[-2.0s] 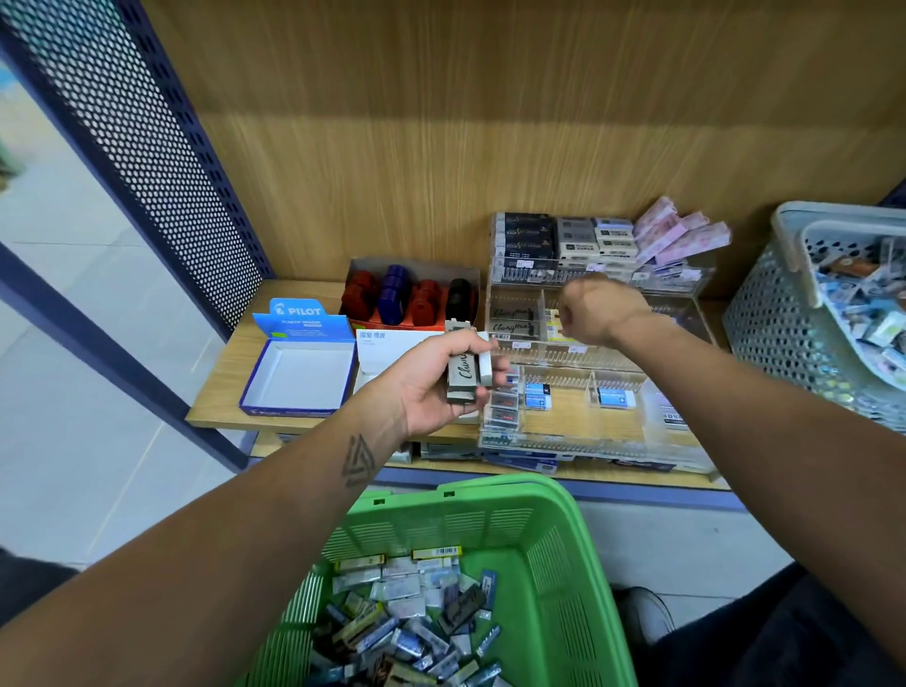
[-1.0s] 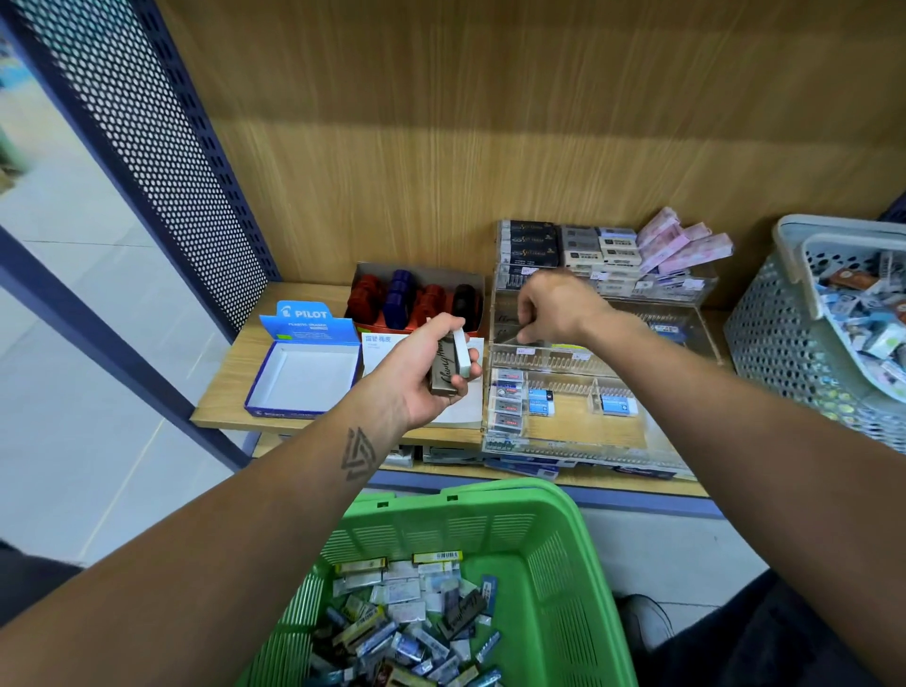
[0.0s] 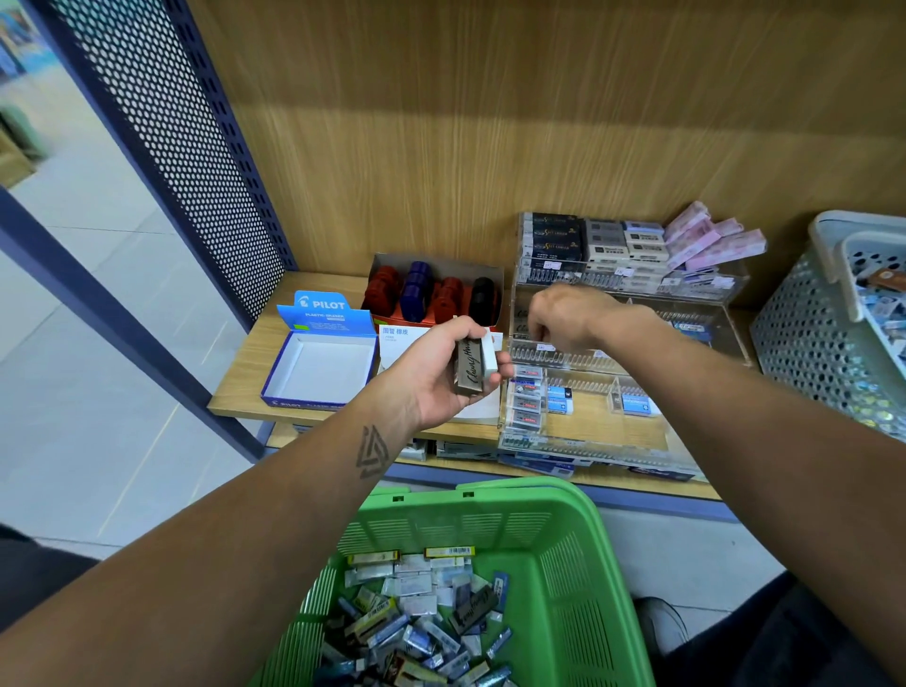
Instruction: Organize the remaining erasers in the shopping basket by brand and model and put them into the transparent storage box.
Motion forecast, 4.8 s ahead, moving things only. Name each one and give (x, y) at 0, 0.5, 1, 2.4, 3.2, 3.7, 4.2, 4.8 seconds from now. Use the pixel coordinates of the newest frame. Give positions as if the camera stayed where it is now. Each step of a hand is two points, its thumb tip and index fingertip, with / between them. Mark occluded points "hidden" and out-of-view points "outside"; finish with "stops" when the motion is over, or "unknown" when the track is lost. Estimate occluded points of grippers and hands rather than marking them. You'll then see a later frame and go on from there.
dark brown sleeved eraser: (469, 365) (482, 364) (501, 346) (541, 265) hidden hidden hidden hidden
grey eraser with script lettering: hidden hidden hidden (474, 339) (489, 345) (486, 353) stops
white eraser: (490, 357) (506, 355) (518, 339) (494, 328) (510, 352) (505, 362) stops
left hand: (486, 340)/(495, 345) (502, 365)/(515, 352) (498, 338)/(524, 324) (484, 320)/(497, 317) (505, 359)/(523, 342) (497, 360)/(524, 345) (492, 365)/(518, 349) (493, 365)/(518, 351)
right hand: (557, 330)/(533, 335) (511, 355)/(472, 317) (514, 370)/(485, 328) (553, 293)/(558, 264) (558, 315)/(549, 307) (556, 314)/(547, 311) (549, 317)/(541, 316) (534, 313)/(527, 303)

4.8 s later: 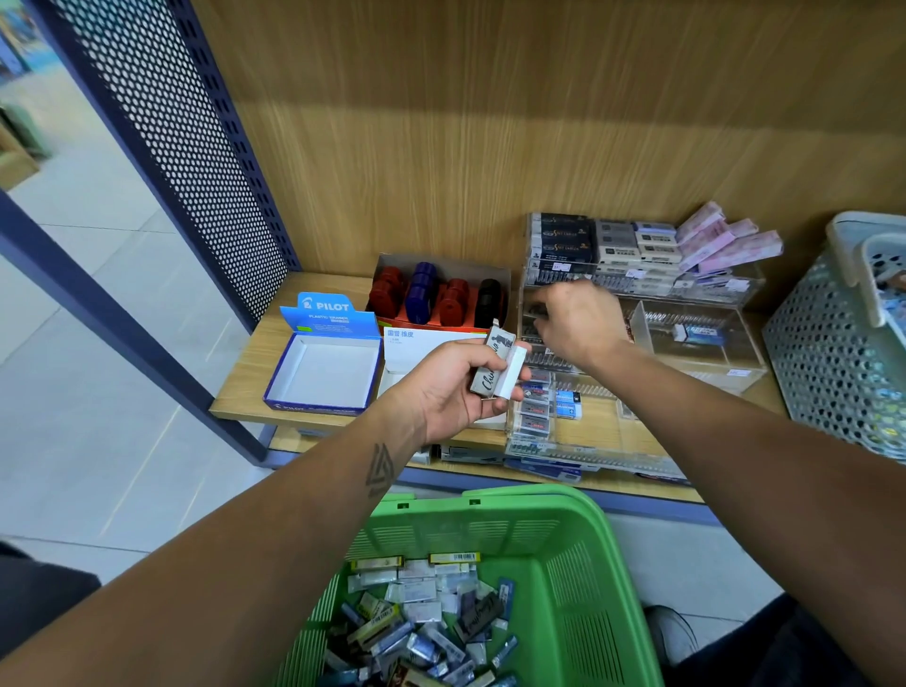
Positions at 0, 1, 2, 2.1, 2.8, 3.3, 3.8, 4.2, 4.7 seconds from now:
grey eraser with script lettering: (493, 361) (493, 361) (494, 358) (487, 358) (495, 360) (501, 361) (505, 359) (512, 359) (516, 357)
left hand: (501, 370)/(526, 355) (501, 382)/(520, 362) (493, 381)/(509, 367) (487, 381)/(505, 368) (494, 383)/(513, 368) (498, 385)/(517, 370) (504, 385)/(523, 369) (509, 383)/(526, 368) (513, 382)/(531, 367)
right hand: (543, 316)/(535, 306) (565, 311)/(547, 299) (542, 313)/(539, 312) (542, 310)/(540, 317) (530, 317)/(542, 310) (537, 310)/(540, 319) (540, 313)/(546, 318) (534, 309)/(536, 315) (533, 322)/(544, 317)

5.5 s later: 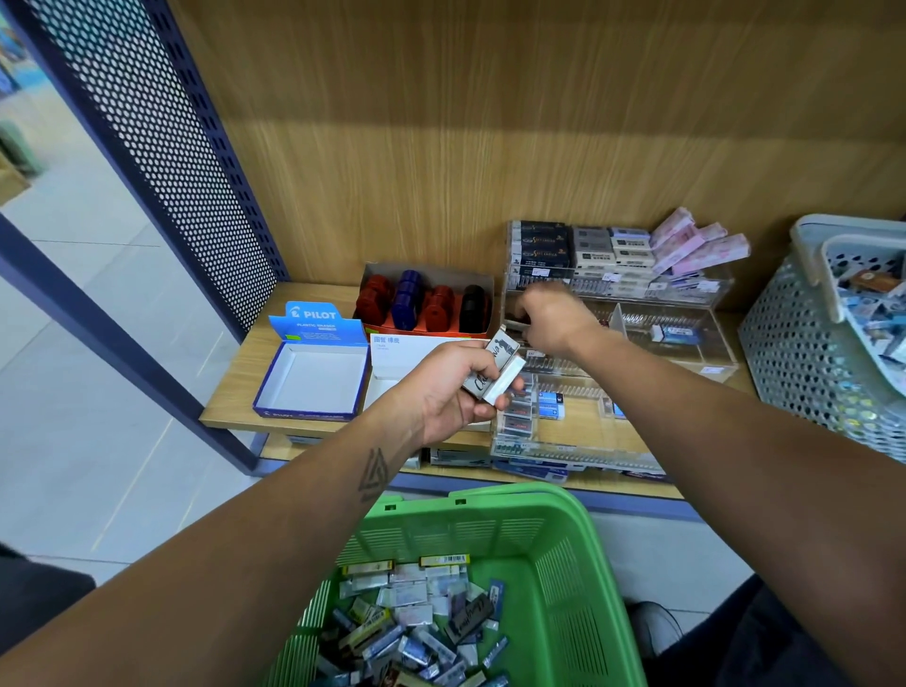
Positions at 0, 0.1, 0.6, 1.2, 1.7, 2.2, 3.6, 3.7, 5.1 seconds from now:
grey eraser with script lettering: (494, 360) (491, 360) (492, 359) (493, 363) (511, 309) (528, 333) hidden hidden hidden
white eraser: (504, 378) (501, 378) (502, 378) (504, 381) (499, 358) (484, 360) (486, 358) (462, 367) (389, 383)
left hand: (492, 382)/(511, 369) (491, 382)/(509, 370) (491, 381)/(511, 369) (492, 387)/(513, 373) (490, 366)/(504, 356) (474, 367)/(491, 353) (478, 379)/(466, 356) (439, 377)/(430, 362) (387, 507)/(397, 526)
right hand: (535, 329)/(526, 322) (542, 331)/(528, 324) (542, 329)/(534, 319) (544, 314)/(508, 303) (536, 320)/(532, 294) (534, 339)/(544, 328) (496, 383)/(495, 354) (463, 387)/(468, 361) (432, 498)/(431, 506)

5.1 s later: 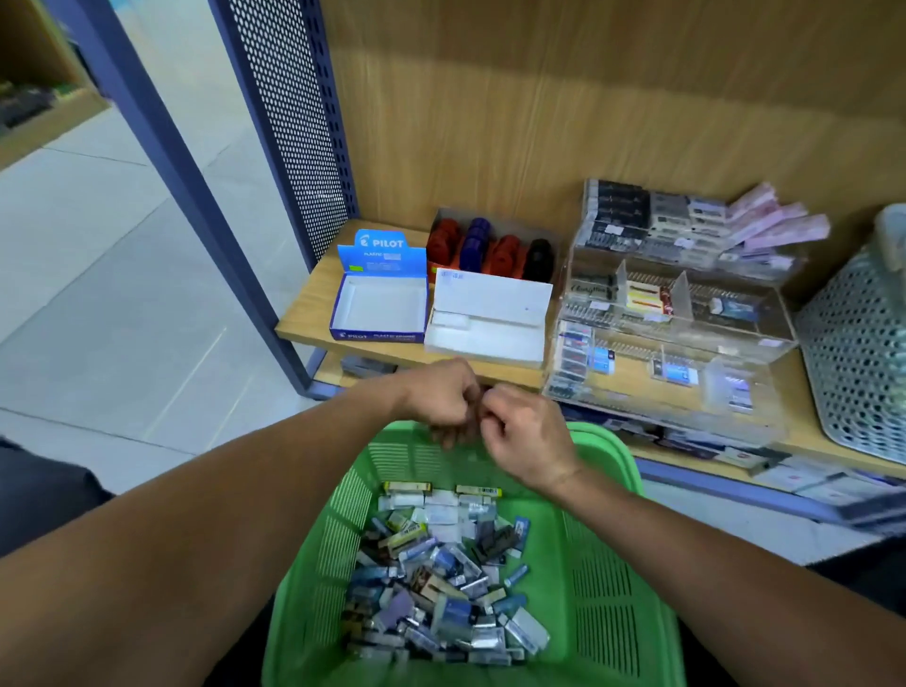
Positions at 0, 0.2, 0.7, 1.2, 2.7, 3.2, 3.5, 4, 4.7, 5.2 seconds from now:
grey eraser with script lettering: hidden hidden hidden (481, 550) (489, 461) (617, 314) (657, 265) (600, 277) (596, 295) (603, 275)
bunch of blue and white erasers: hidden hidden hidden hidden (461, 494) (552, 328) (562, 265) (545, 253) (540, 263) (533, 261)
left hand: (448, 426)/(457, 442) (433, 490)/(439, 500) (426, 588)/(415, 524) (448, 578)/(419, 516) (484, 511)/(487, 488) (586, 339)/(582, 324) (592, 271)/(575, 257) (579, 254)/(559, 248) (572, 263)/(553, 258) (565, 261)/(545, 255)
right hand: (493, 422)/(490, 430) (502, 521)/(505, 511) (487, 572)/(499, 528) (472, 583)/(492, 564) (494, 493)/(490, 504) (645, 322)/(639, 309) (660, 278)/(672, 260) (619, 273)/(619, 271) (613, 287)/(615, 287) (631, 290)/(624, 275)

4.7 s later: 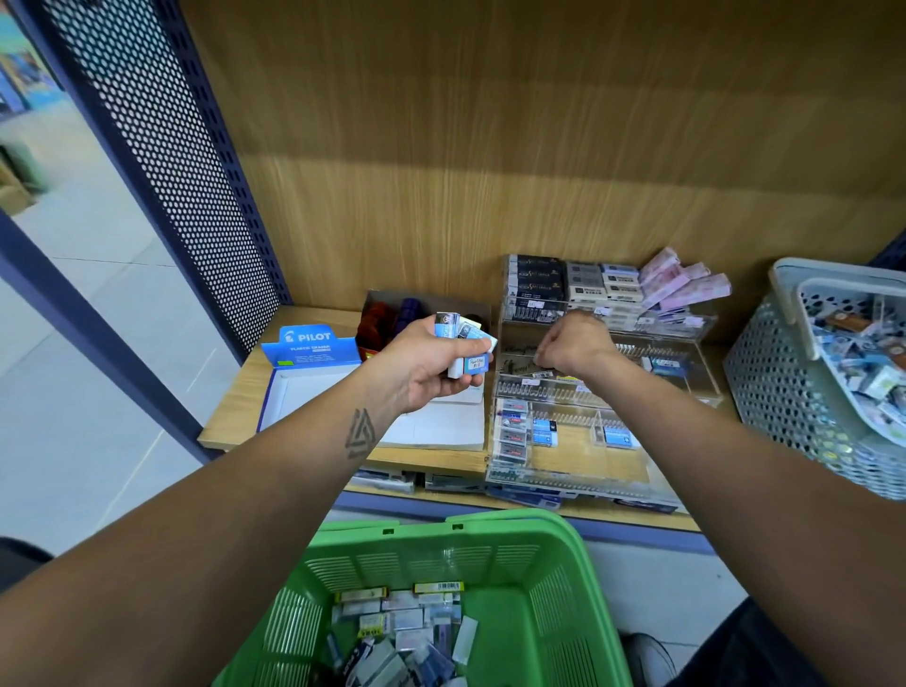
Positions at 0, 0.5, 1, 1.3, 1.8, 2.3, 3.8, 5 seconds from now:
grey eraser with script lettering: (527, 365) (531, 345) (521, 339) (517, 338) (519, 336) (523, 350) hidden hidden
grey and white sleeved eraser: hidden hidden (465, 340) (466, 343) (465, 342) (468, 345) (521, 341) (528, 352)
bunch of blue and white erasers: (462, 347) (454, 346) (457, 358) (456, 361) (457, 361) (459, 363) (477, 356) (453, 338)
left hand: (491, 347)/(475, 339) (483, 345)/(467, 337) (486, 358)/(471, 349) (486, 361)/(472, 352) (486, 361)/(471, 350) (489, 365)/(473, 353) (507, 350)/(497, 346) (481, 331)/(468, 330)
right hand: (542, 356)/(544, 355) (558, 359)/(550, 343) (545, 346)/(545, 341) (538, 344)/(538, 335) (544, 348)/(535, 335) (539, 365)/(531, 337) (532, 360)/(525, 327) (534, 362)/(539, 336)

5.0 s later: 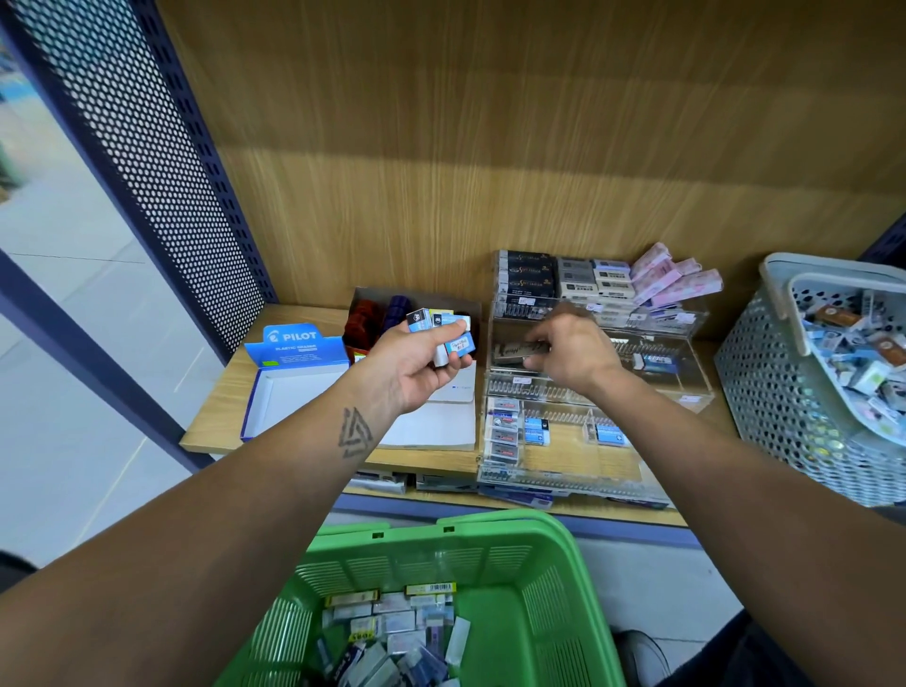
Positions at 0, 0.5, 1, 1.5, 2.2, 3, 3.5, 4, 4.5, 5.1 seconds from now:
bunch of blue and white erasers: (442, 337) (437, 341) (444, 343) (447, 356) (464, 374) (503, 401) (493, 402) (496, 421) (487, 401) (485, 366)
small blue and white eraser: hidden hidden hidden hidden (481, 356) (541, 446) stops
yellow sleeved eraser: (440, 313) (436, 317) (445, 320) (451, 331) (469, 346) (503, 371) (489, 382) (512, 404) (527, 399) (574, 356)
left hand: (470, 330)/(457, 329) (466, 334)/(452, 332) (472, 337)/(460, 334) (475, 351)/(462, 348) (491, 363)/(481, 362) (519, 393)/(518, 396) (503, 419)/(498, 399) (501, 439)/(515, 420) (490, 413)/(502, 398) (489, 377)/(500, 363)
right hand: (524, 360)/(529, 334) (524, 356)/(524, 342) (521, 351)/(524, 348) (532, 342)/(525, 341) (499, 373)/(488, 347) (551, 447)/(547, 431) (540, 418)/(518, 399) (523, 415)/(514, 395) (535, 423)/(527, 389) (586, 362)/(592, 344)

